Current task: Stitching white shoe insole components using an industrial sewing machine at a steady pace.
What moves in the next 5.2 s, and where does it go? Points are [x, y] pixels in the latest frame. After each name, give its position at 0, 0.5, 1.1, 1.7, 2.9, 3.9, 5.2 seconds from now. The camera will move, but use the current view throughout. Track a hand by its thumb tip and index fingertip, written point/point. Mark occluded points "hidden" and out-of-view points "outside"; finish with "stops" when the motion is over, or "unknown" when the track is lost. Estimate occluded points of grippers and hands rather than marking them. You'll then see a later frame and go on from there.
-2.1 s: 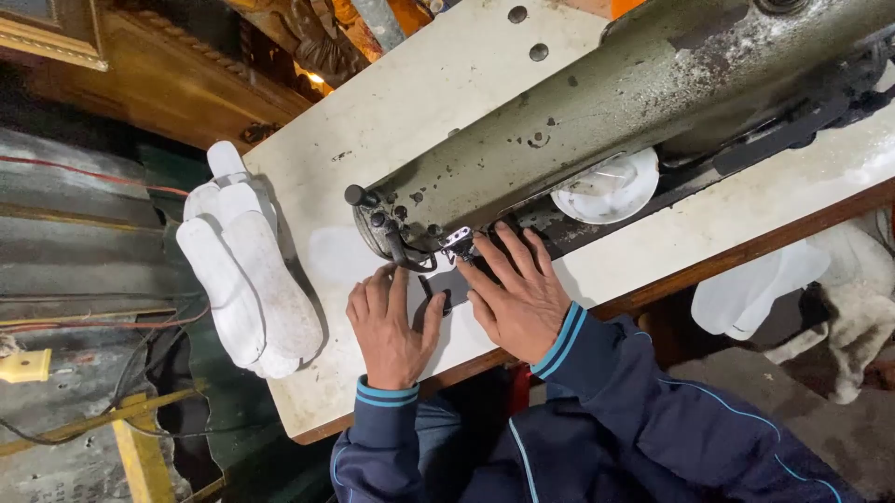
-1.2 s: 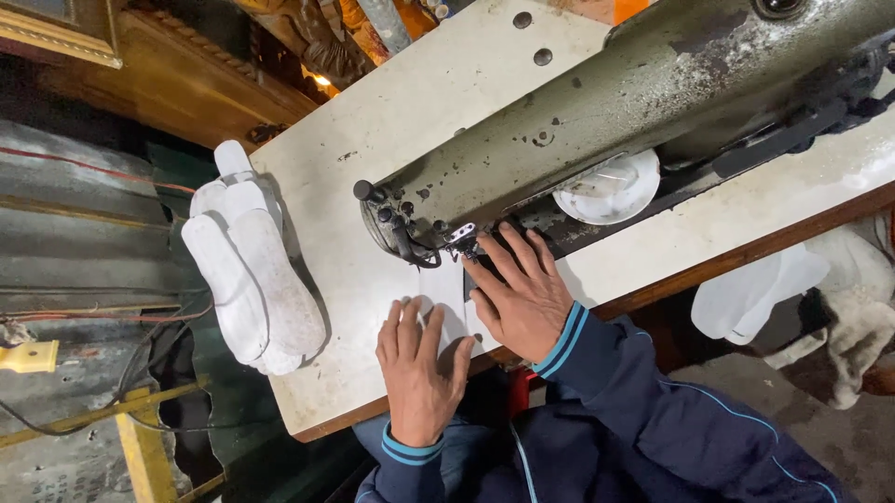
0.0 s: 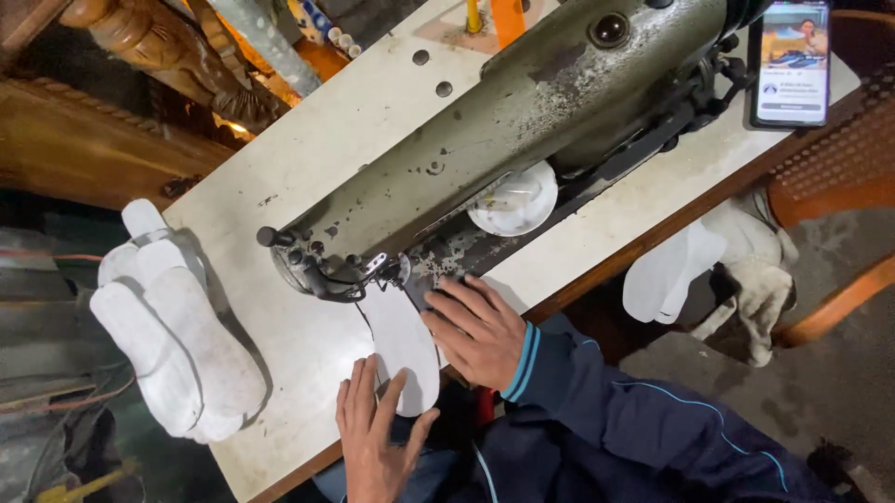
white shoe insole: [401, 342] [401, 342] [400, 338] [399, 331] [399, 315] [386, 315] [384, 304]
white shoe insole: [671, 268] [671, 268] [671, 268] [671, 268] [678, 267] [684, 282] [452, 417]
left hand: [435, 411]/[404, 371] [435, 406]/[405, 369] [431, 399]/[401, 365] [426, 394]/[398, 361] [425, 374]/[394, 335] [403, 362]/[375, 324] [412, 351]/[375, 309]
right hand: [435, 343]/[422, 315] [574, 319]/[560, 307] [755, 99]/[823, 53] [754, 97]/[818, 54] [642, 312]/[634, 285] [713, 285]/[720, 279] outside/[458, 481]

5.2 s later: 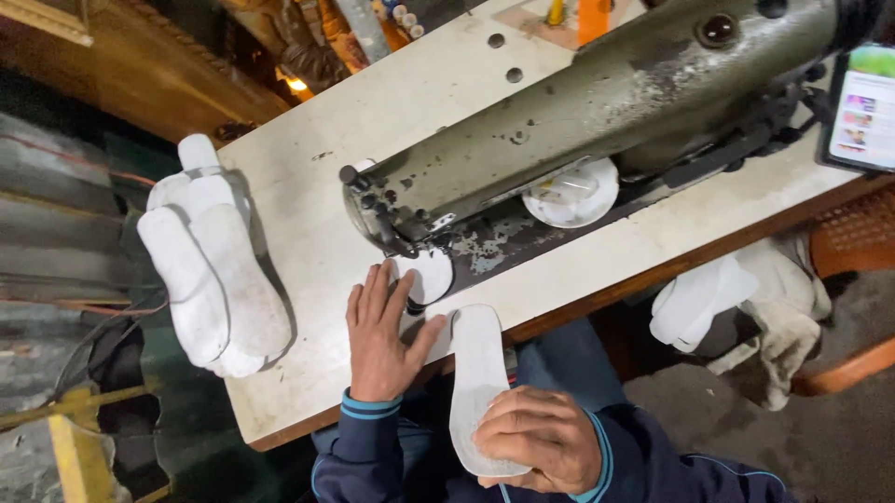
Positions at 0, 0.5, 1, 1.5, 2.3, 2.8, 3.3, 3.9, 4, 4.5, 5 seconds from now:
white shoe insole: [422, 270] [421, 266] [356, 173] [356, 167] [354, 162] [352, 164] [339, 171] [328, 243] [343, 254] [362, 276] [218, 264]
white shoe insole: [481, 384] [474, 366] [474, 368] [476, 358] [468, 348] [465, 337] [452, 321] [450, 315] [447, 313] [443, 309] [439, 303]
left hand: [442, 321]/[413, 274] [421, 308]/[409, 268] [443, 304]/[403, 264] [436, 297]/[403, 257] [433, 282]/[394, 233] [413, 270]/[387, 230] [383, 258]/[367, 221] [354, 303]/[338, 284] [347, 330]/[339, 305] [338, 333]/[341, 334] [288, 343]/[270, 317]
right hand: [480, 478]/[479, 445] [484, 461]/[484, 422] [480, 373]/[467, 362] [479, 334]/[458, 331] [473, 325]/[449, 312] [479, 317]/[442, 300] [485, 315]/[450, 302] [478, 318]/[455, 304] [476, 319]/[454, 305] [470, 324]/[451, 307] [471, 321]/[451, 299]

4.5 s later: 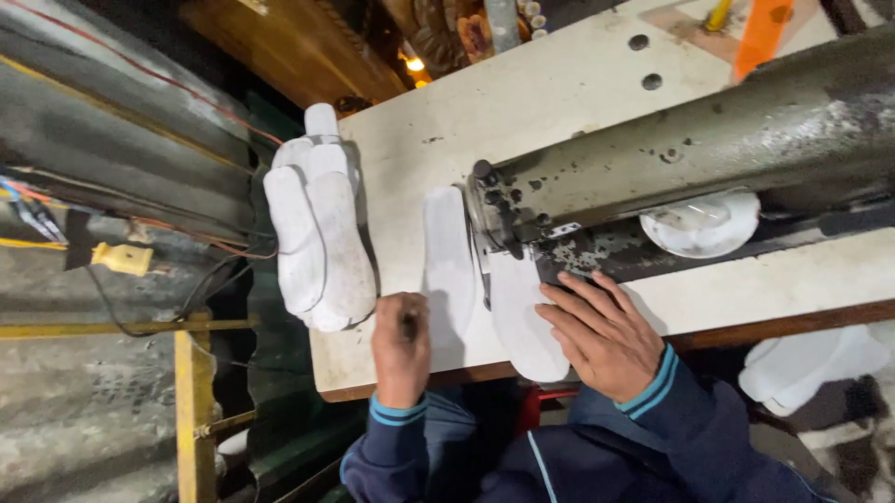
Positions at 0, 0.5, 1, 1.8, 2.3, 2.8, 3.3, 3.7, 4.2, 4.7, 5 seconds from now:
white shoe insole: [449, 261] [327, 227] stops
white shoe insole: [526, 310] [522, 303] [521, 297] [516, 288] [515, 283] [514, 279] [512, 278] [511, 275] [510, 271] stops
left hand: [418, 310]/[423, 312] [375, 311]/[367, 284] [540, 364]/[514, 307] [524, 352]/[503, 293] [520, 344]/[501, 285] [516, 336]/[498, 276] [518, 329]/[496, 271] [516, 323]/[494, 265] [518, 319]/[493, 259] [515, 314]/[492, 251] [514, 307]/[491, 247]
right hand: [554, 332]/[536, 310] [553, 329]/[537, 302] [544, 318]/[531, 292] [544, 310]/[542, 278] [545, 310]/[541, 278] [545, 309]/[540, 277] [546, 308]/[536, 279] [546, 312]/[536, 283] [534, 308]/[537, 279] stops

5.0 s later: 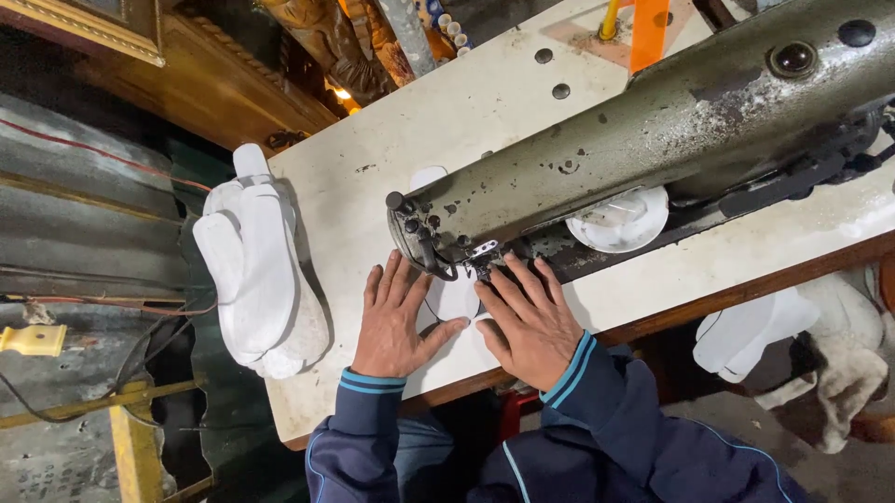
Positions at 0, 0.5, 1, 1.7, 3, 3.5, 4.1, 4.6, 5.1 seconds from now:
white shoe insole: [452, 286] [451, 284] [449, 282] [446, 278] [405, 238] [384, 250] [392, 297] [415, 300] [422, 304]
left hand: [465, 324]/[435, 268] [431, 281]/[427, 252] [427, 276]/[424, 251] [427, 268]/[418, 237] [422, 261]/[401, 237] [419, 281]/[398, 256] [428, 328]/[401, 301] [420, 330]/[391, 316] [409, 332]/[380, 317]

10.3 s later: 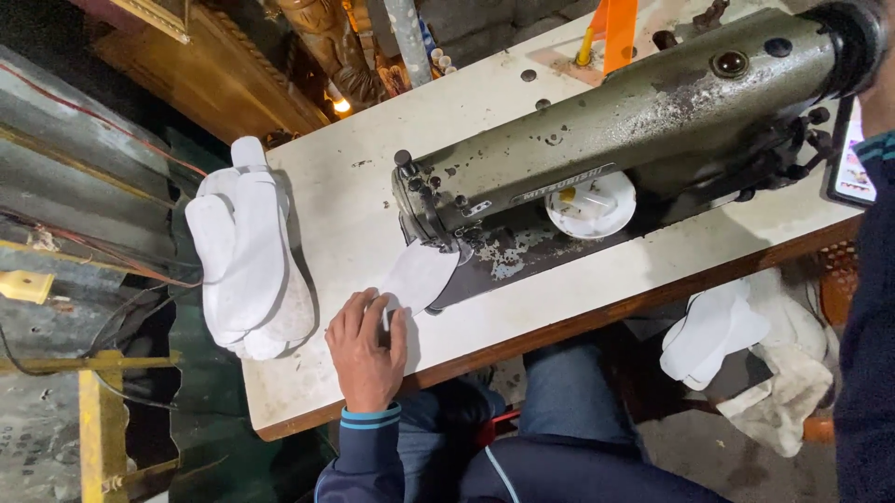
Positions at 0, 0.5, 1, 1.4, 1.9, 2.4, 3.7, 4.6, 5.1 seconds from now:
white shoe insole: [413, 281] [411, 285] [420, 294] [438, 302] [437, 315] [438, 314] [449, 304] [452, 298] [453, 294]
left hand: [400, 313]/[389, 300] [398, 316]/[387, 303] [413, 331]/[397, 313] [437, 362]/[425, 342] [455, 389]/[438, 359] [451, 386]/[436, 361] [468, 374]/[455, 352] [467, 362]/[455, 336] [471, 354]/[458, 328]

